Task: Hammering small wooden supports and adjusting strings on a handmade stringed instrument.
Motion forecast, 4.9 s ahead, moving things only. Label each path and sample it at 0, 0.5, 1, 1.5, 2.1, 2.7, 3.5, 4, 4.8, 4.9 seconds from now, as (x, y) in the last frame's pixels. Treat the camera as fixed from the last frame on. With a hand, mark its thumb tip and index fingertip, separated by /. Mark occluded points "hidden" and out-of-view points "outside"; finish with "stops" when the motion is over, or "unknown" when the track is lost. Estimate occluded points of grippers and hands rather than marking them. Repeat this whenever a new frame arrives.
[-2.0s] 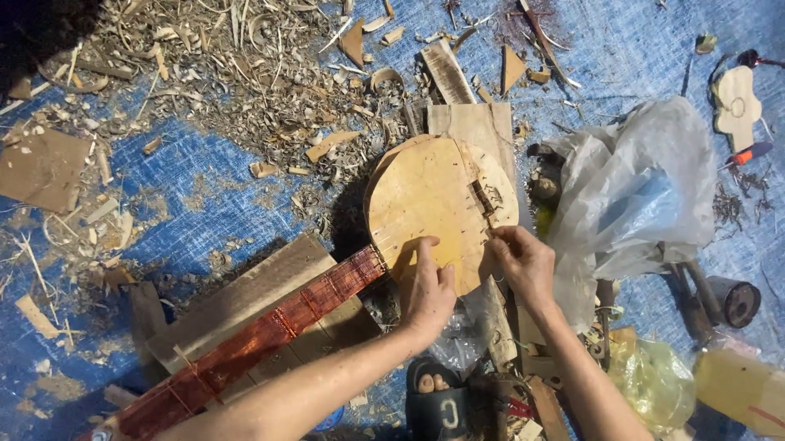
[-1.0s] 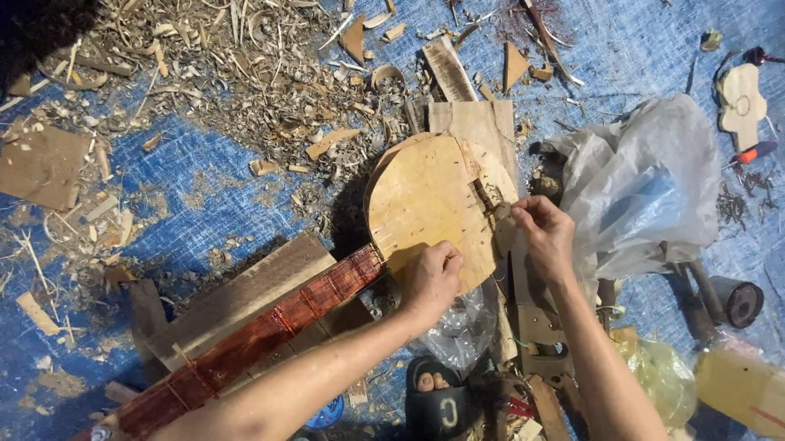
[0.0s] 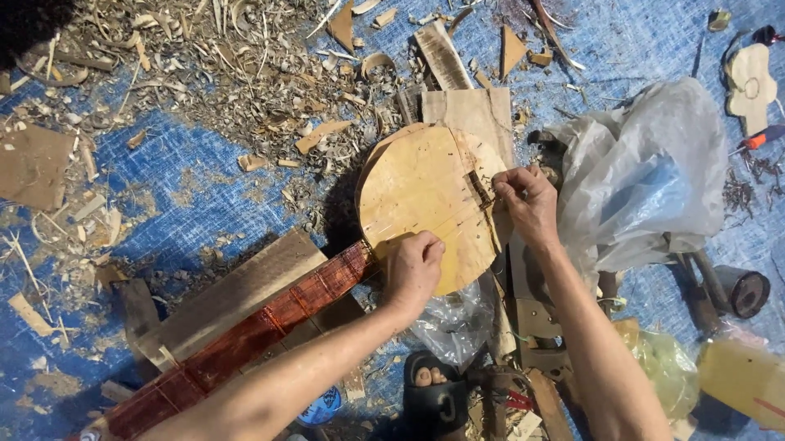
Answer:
thin clear instrument string: (467, 218) (474, 218) (469, 219) (467, 218) (464, 220) (458, 251) (472, 248) (469, 240) (463, 240) (462, 239)
left hand: (438, 250)/(442, 256) (445, 263)/(447, 270) (436, 257)/(439, 263) (433, 256)/(436, 263) (423, 260)/(427, 270) (446, 275)/(452, 284) (449, 292)/(453, 303) (448, 289)/(451, 299) (431, 277)/(439, 286) (425, 276)/(433, 285)
right hand: (494, 184)/(497, 184) (505, 187)/(505, 190) (504, 181)/(507, 186) (498, 185)/(501, 187) (500, 184)/(500, 182) (464, 236)/(464, 230) (517, 229)/(519, 204) (505, 211)/(500, 202) (507, 210)/(506, 207) (508, 212)/(506, 209)

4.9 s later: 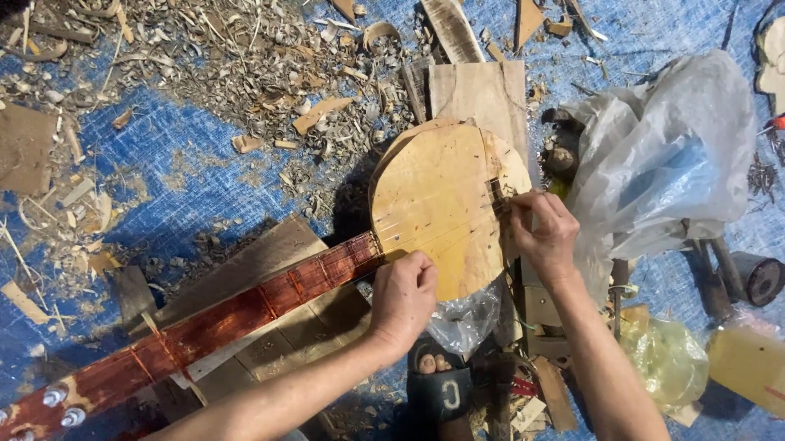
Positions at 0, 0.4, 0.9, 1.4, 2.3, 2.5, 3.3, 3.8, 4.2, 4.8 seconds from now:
thin clear instrument string: (466, 234) (461, 238) (451, 243) (442, 242) (419, 261) (420, 264) (431, 277) (426, 260) (506, 329) outside
left hand: (427, 273)/(435, 282) (418, 268)/(425, 278) (419, 265)/(426, 278) (380, 280)/(390, 295) (342, 317)/(344, 325) (353, 326)/(355, 336) (346, 340)/(347, 357) (310, 311)/(319, 326) (488, 373)/(487, 310) outside
right hand: (515, 205)/(513, 202) (545, 212)/(540, 201) (476, 228)/(473, 231) (505, 207)/(504, 212) (528, 250)/(529, 241) (451, 283)/(468, 238) (524, 226)/(522, 209) (539, 242)/(533, 232) (513, 335)/(523, 313) outside

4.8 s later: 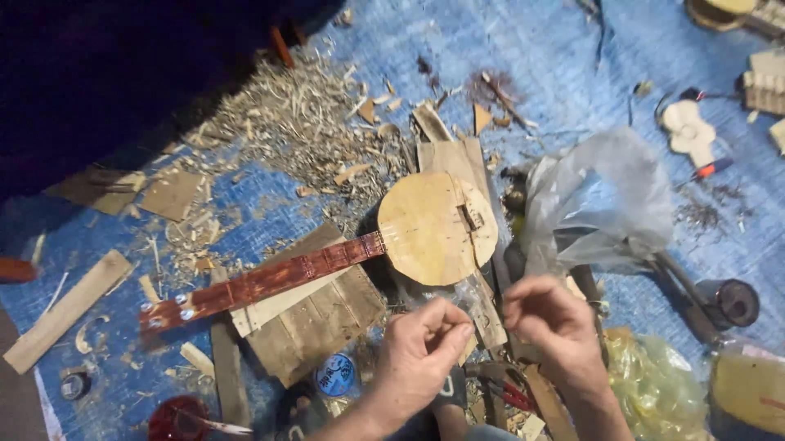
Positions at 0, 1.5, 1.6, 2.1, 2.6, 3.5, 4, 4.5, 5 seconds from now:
thin clear instrument string: (488, 318) outside outside outside outside outside stops
left hand: (467, 333)/(467, 340) outside outside outside outside outside stops
right hand: (516, 324)/(511, 296) outside outside outside outside outside outside outside outside

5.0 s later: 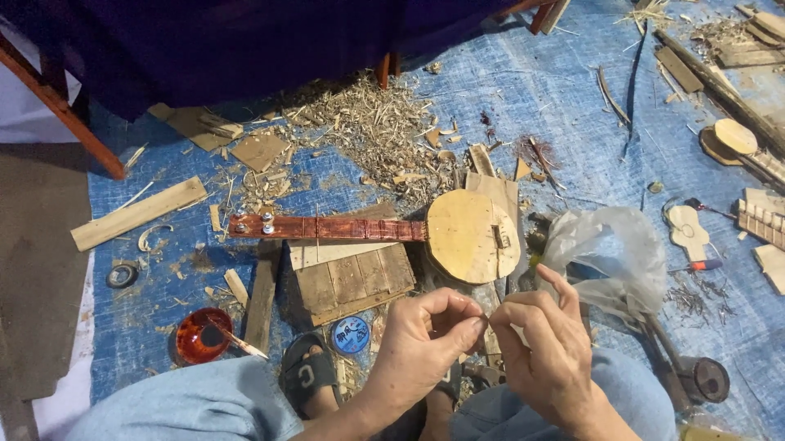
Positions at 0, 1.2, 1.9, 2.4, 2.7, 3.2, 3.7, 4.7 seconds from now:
thin clear instrument string: (486, 318) (280, 228) (393, 263) (462, 285) (444, 293) (433, 278) (440, 299) (438, 317)
small red-handled cutting pliers: hidden hidden hidden (481, 290) (469, 301) (474, 329) (466, 312) (457, 320)
left hand: (477, 331)/(481, 323) (270, 227)/(264, 229) (382, 258)/(396, 256) (443, 333)/(461, 285) (427, 343)/(434, 289) (434, 334)/(445, 285) (430, 322)/(438, 292) (437, 327)/(440, 329)
right hand: (495, 315)/(497, 321) (486, 399)/(485, 390) (556, 379)/(546, 375) (455, 311)/(470, 285) (441, 313)/(453, 293) (444, 303)/(448, 301) (454, 312)/(451, 311) (442, 330)/(448, 316)

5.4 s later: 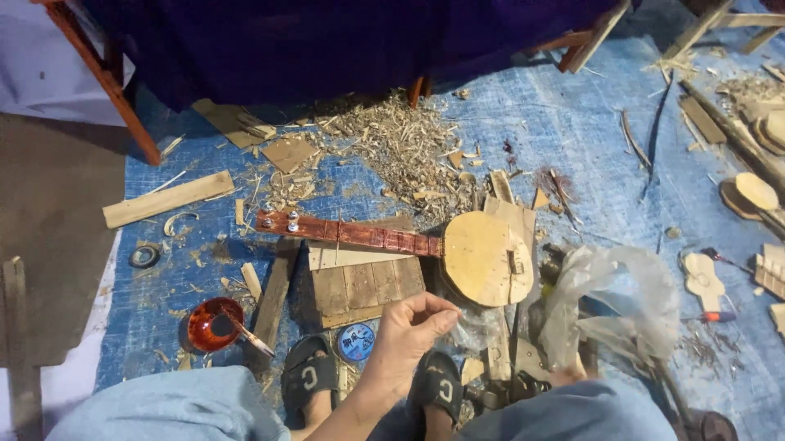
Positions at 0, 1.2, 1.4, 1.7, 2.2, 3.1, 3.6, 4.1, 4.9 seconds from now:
thin clear instrument string: (460, 316) (478, 315) (496, 299) (458, 311) (463, 311) (457, 234) (443, 230) (429, 240) (438, 261)
left hand: (455, 319)/(457, 316) (467, 331)/(468, 298) (481, 336)/(492, 345) (441, 290)/(447, 292) (445, 310)/(457, 304) (438, 218)/(451, 228) (423, 219)/(441, 226) (411, 240)/(425, 235) (431, 272)/(436, 241)
right hand: (596, 344)/(593, 347) (489, 316)/(487, 319) (502, 298)/(502, 293) (467, 361)/(467, 360) (494, 312)/(490, 308) (479, 279)/(481, 282) (495, 226)/(486, 220) (450, 242)/(448, 240) (441, 257)/(441, 260)

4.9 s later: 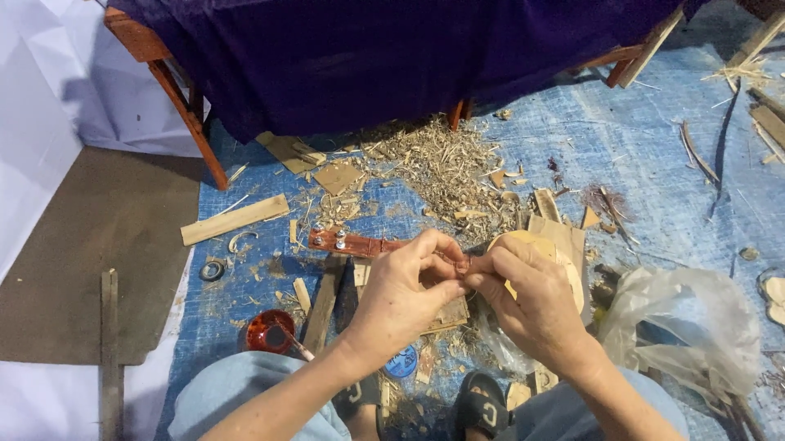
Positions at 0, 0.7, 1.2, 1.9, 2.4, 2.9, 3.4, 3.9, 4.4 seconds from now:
left hand: (460, 287)/(464, 258) (460, 281)/(465, 274) (450, 270)/(455, 267) (466, 285)/(468, 281) (467, 285)/(474, 279) (467, 287)/(463, 279) (458, 297)/(475, 283) (465, 287)/(470, 279) (470, 291)/(473, 283)
right hand: (469, 273)/(470, 276) (480, 262)/(484, 247) (457, 289)/(457, 279) (477, 284)/(481, 277) (478, 290)/(478, 283) (479, 296)/(478, 295) (478, 296)/(477, 297) (494, 289)/(494, 278) (506, 279)/(505, 277)

